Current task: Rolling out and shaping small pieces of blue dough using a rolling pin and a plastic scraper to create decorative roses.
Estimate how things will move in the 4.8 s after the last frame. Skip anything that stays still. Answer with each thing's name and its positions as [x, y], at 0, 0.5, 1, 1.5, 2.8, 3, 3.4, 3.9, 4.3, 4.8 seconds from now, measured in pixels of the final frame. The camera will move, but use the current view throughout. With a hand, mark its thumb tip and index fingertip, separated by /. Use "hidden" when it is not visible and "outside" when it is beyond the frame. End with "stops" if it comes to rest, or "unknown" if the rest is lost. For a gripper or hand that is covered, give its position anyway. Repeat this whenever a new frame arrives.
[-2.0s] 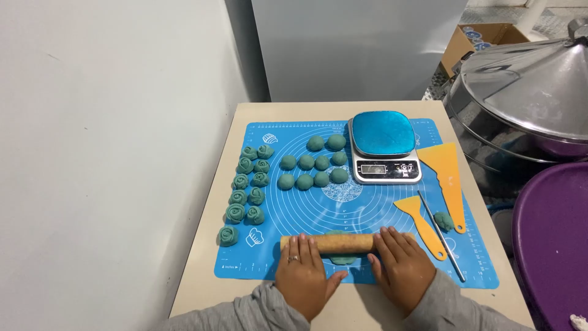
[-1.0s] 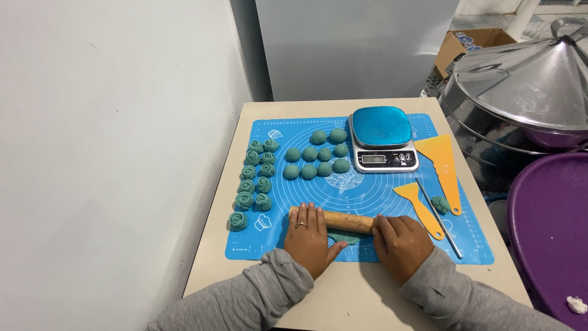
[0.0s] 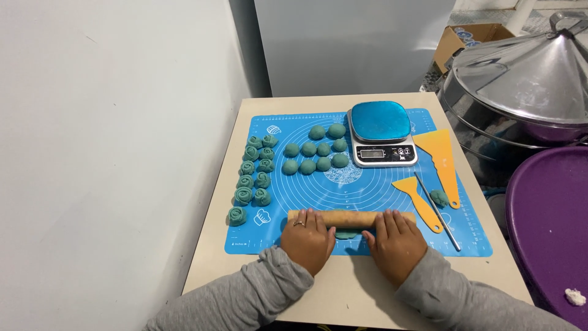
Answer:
left hand: [334, 228]/[318, 211] [337, 220]/[319, 200] [336, 225]/[319, 199] [334, 225]/[318, 213] [336, 227]/[320, 202] [335, 225]/[321, 204] [337, 228]/[323, 207] [343, 242]/[324, 220] [338, 230]/[322, 208] [332, 226]/[318, 200]
right hand: [364, 235]/[378, 215] [363, 223]/[373, 201] [362, 230]/[373, 201] [366, 232]/[373, 217] [365, 226]/[369, 208] [366, 225]/[369, 206] [365, 225]/[368, 208] [366, 230]/[367, 220] [367, 224]/[368, 207] [370, 222]/[372, 201]

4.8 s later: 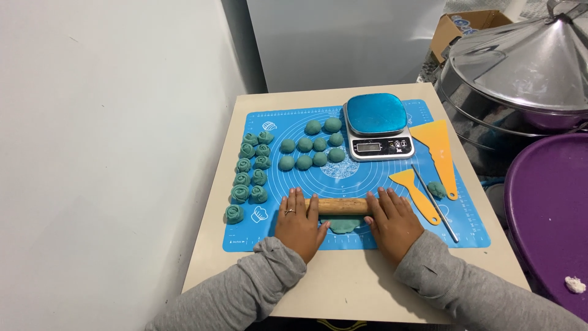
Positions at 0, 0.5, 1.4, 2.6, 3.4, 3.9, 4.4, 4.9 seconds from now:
wooden rolling pin: [345, 207] [347, 213] [345, 208] [347, 209] [347, 214] [347, 219] [348, 213] [348, 213]
left hand: [328, 221]/[314, 195] [328, 225]/[310, 209] [331, 223]/[311, 195] [333, 229]/[314, 196] [335, 231]/[316, 205] [336, 232]/[319, 212] [332, 231]/[319, 201] [331, 231]/[318, 203]
right hand: [367, 216]/[368, 195] [369, 220]/[373, 204] [367, 216]/[368, 195] [364, 221]/[370, 199] [366, 225]/[368, 207] [364, 229]/[371, 214] [364, 226]/[369, 204] [364, 226]/[369, 205]

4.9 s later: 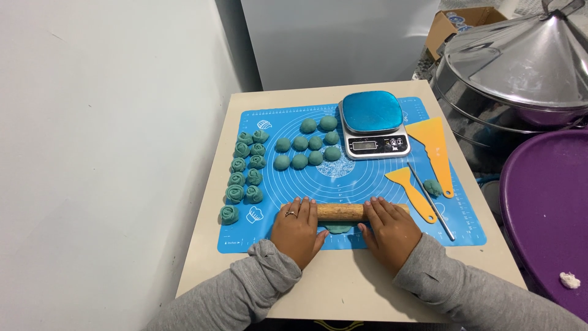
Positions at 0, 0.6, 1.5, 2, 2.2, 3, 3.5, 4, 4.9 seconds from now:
left hand: [327, 230]/[314, 202] [327, 231]/[315, 201] [326, 224]/[314, 203] [329, 228]/[315, 196] [330, 226]/[315, 206] [329, 228]/[314, 229] [330, 227]/[316, 202] [326, 222]/[311, 207] [327, 227]/[309, 206]
right hand: [360, 225]/[365, 204] [359, 226]/[365, 203] [356, 229]/[366, 205] [357, 228]/[366, 198] [358, 228]/[365, 206] [362, 227]/[366, 223] [360, 227]/[365, 201] [365, 220]/[367, 207] [365, 222]/[370, 206]

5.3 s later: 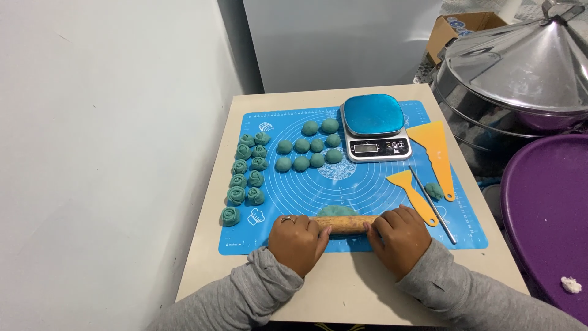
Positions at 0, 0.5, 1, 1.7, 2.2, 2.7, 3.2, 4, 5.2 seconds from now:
wooden rolling pin: [345, 224] [346, 215] [344, 216] [343, 215] [343, 216] [343, 217] [341, 215] [339, 212] [336, 209]
left hand: [330, 229]/[313, 231] [342, 229]/[333, 202] [477, 324]/[488, 287] [320, 235]/[321, 214] [318, 221]/[318, 221] [313, 226]/[319, 220] [313, 221]/[315, 217] [305, 215]/[312, 210] [302, 208]/[310, 200]
right hand: [367, 225]/[377, 229] [356, 226]/[355, 202] [354, 221]/[348, 202] [365, 222]/[366, 202] [371, 221]/[375, 218] [368, 223]/[374, 219] [367, 221]/[373, 209] [370, 215]/[372, 204] [370, 214]/[367, 202]

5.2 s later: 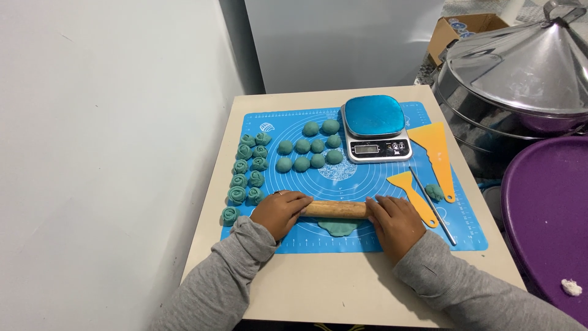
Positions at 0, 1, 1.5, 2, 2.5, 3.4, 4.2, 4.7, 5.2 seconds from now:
left hand: [303, 208]/[312, 201] [305, 223]/[312, 216] [308, 226]/[309, 218] [306, 216]/[312, 208] [306, 212]/[313, 205] [311, 218]/[316, 208] [294, 205]/[307, 198] [305, 209]/[309, 203] [300, 212]/[308, 204]
right hand: [372, 215]/[368, 203] [366, 228]/[366, 215] [367, 227]/[365, 215] [367, 223]/[362, 208] [368, 221]/[364, 209] [367, 224]/[362, 213] [367, 224]/[363, 209] [370, 222]/[367, 204] [366, 222]/[362, 209]

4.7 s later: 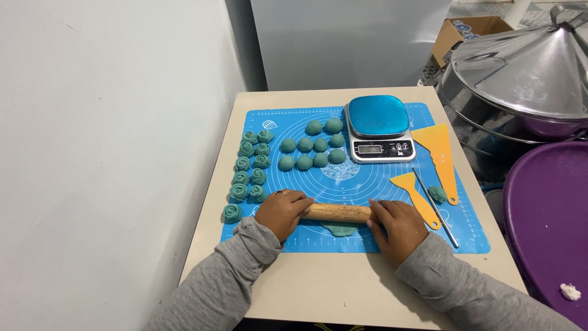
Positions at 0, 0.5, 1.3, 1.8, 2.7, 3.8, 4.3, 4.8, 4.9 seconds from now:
left hand: [307, 208]/[311, 202] [303, 211]/[311, 203] [296, 213]/[309, 206] [292, 214]/[310, 206] [290, 217]/[308, 207] [293, 220]/[308, 209] stops

